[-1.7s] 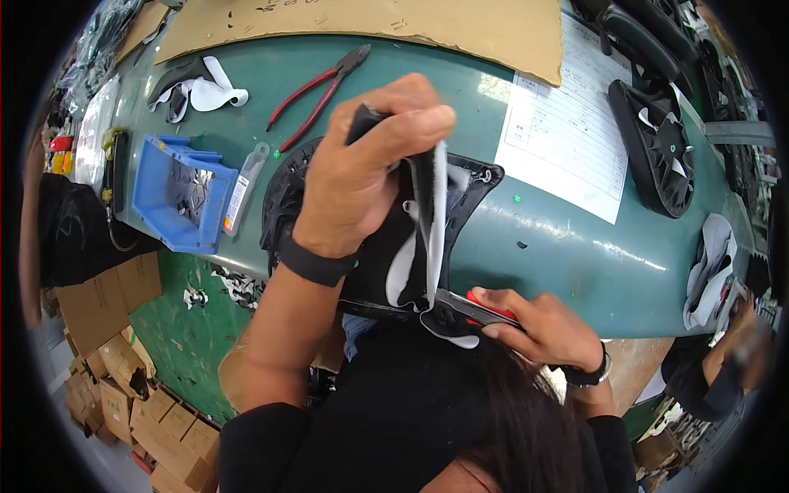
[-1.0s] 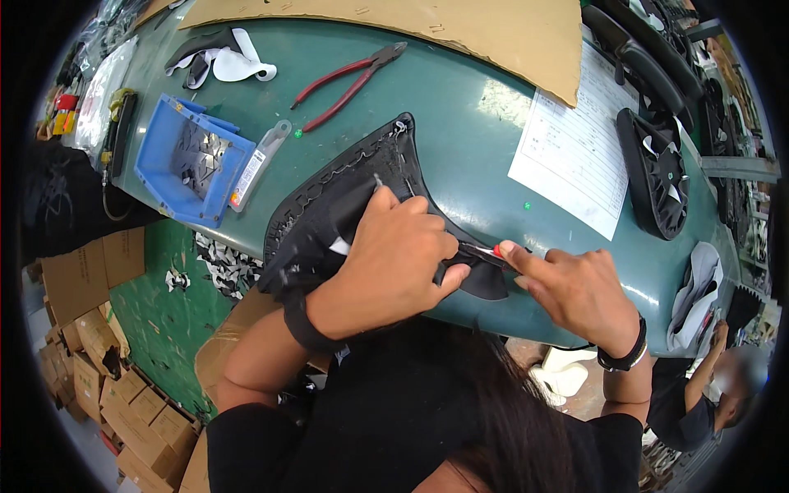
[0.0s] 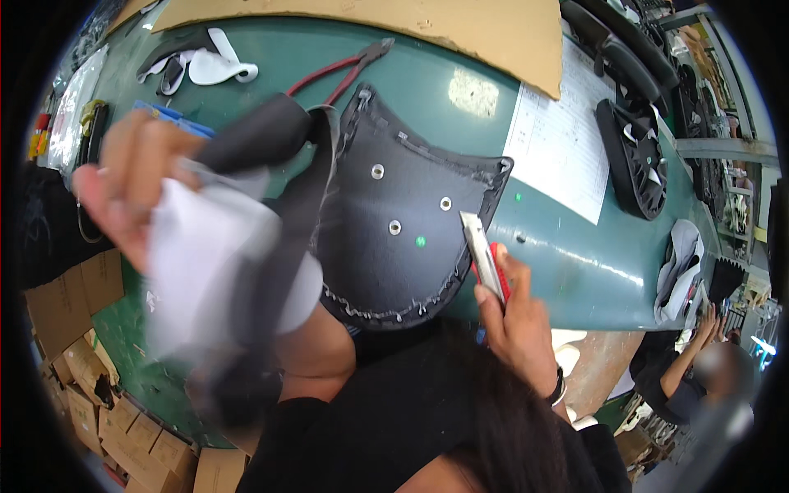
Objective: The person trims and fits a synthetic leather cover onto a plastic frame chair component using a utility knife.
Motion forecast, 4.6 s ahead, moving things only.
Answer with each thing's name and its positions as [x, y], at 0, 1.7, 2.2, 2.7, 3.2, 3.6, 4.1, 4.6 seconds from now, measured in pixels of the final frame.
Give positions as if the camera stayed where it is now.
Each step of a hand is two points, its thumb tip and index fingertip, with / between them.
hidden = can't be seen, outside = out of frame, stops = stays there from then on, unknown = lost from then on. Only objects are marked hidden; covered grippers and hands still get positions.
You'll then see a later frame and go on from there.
red utility knife: [486, 261] [488, 251] [685, 208] [593, 217] [575, 254] [577, 217] [542, 247] [532, 275]
black leather-covered chair pad: [404, 222] [101, 190] [102, 154] stops
black leather-covered chair pad: [634, 160] [634, 160] [634, 160] [567, 157] [479, 193] [497, 238] [460, 284] [460, 280]
left hand: [137, 155]/[166, 187] [138, 221]/[124, 210] [254, 164]/[264, 141] [550, 114]/[534, 79] [456, 330]/[454, 319] [437, 263]/[424, 233] [459, 280]/[478, 258] [456, 279]/[466, 264]
right hand: [480, 292]/[499, 249] [467, 270]/[477, 242] [671, 198]/[677, 194] [582, 222]/[590, 211] [555, 267]/[563, 250] [554, 229]/[559, 211] [539, 263]/[539, 236] [549, 297]/[518, 258]

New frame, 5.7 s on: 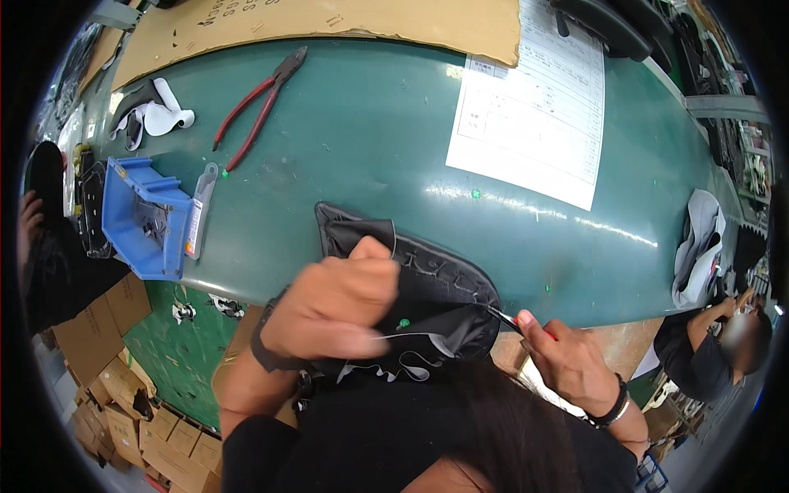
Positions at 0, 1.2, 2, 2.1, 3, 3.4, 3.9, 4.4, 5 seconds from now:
red utility knife: [523, 327] [491, 238] [479, 270] [487, 288] [501, 286] [488, 287] [472, 269] [457, 233] [462, 287]
black leather-covered chair pad: [407, 296] [380, 270] [385, 268] [383, 271] [350, 251] [339, 248] [348, 246] [341, 246] [340, 232]
black and white leather offcut: [413, 296] [349, 254] [364, 267] [369, 266] [398, 291] [336, 244] [385, 275] [384, 265] [385, 303]
left hand: [389, 336]/[350, 325] [322, 261]/[306, 255] [423, 273]/[399, 264] [422, 263]/[391, 264] [444, 275]/[412, 278] [455, 277]/[428, 278] [410, 211]/[395, 224] [414, 222]/[385, 223] [402, 275]/[371, 265]
right hand: [538, 347]/[513, 313] [515, 267]/[494, 220] [492, 300]/[486, 251] [495, 315]/[491, 264] [514, 315]/[513, 273] [491, 317]/[499, 267] [472, 293]/[484, 244] [465, 266]/[469, 215] [478, 310]/[458, 264]

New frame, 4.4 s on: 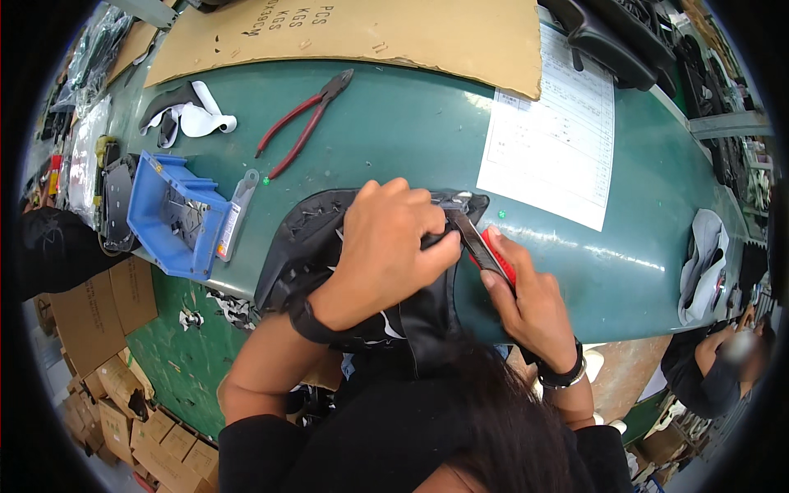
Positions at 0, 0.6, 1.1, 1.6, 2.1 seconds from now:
red utility knife: [485, 250] [487, 300] [492, 353] [486, 274] [530, 304]
black leather-covered chair pad: [367, 261] [368, 247] [371, 255] [388, 311] [392, 302]
black and white leather offcut: [419, 277] [421, 311] [378, 284] [355, 316] [223, 290]
left hand: [448, 238]/[421, 238] [437, 285]/[409, 276] [401, 248]/[367, 259] [364, 249]/[356, 266] [103, 408]/[131, 413]
right hand: [490, 280]/[496, 233] [500, 322]/[484, 279] [501, 371]/[500, 329] [500, 306]/[492, 258] [518, 322]/[530, 281]

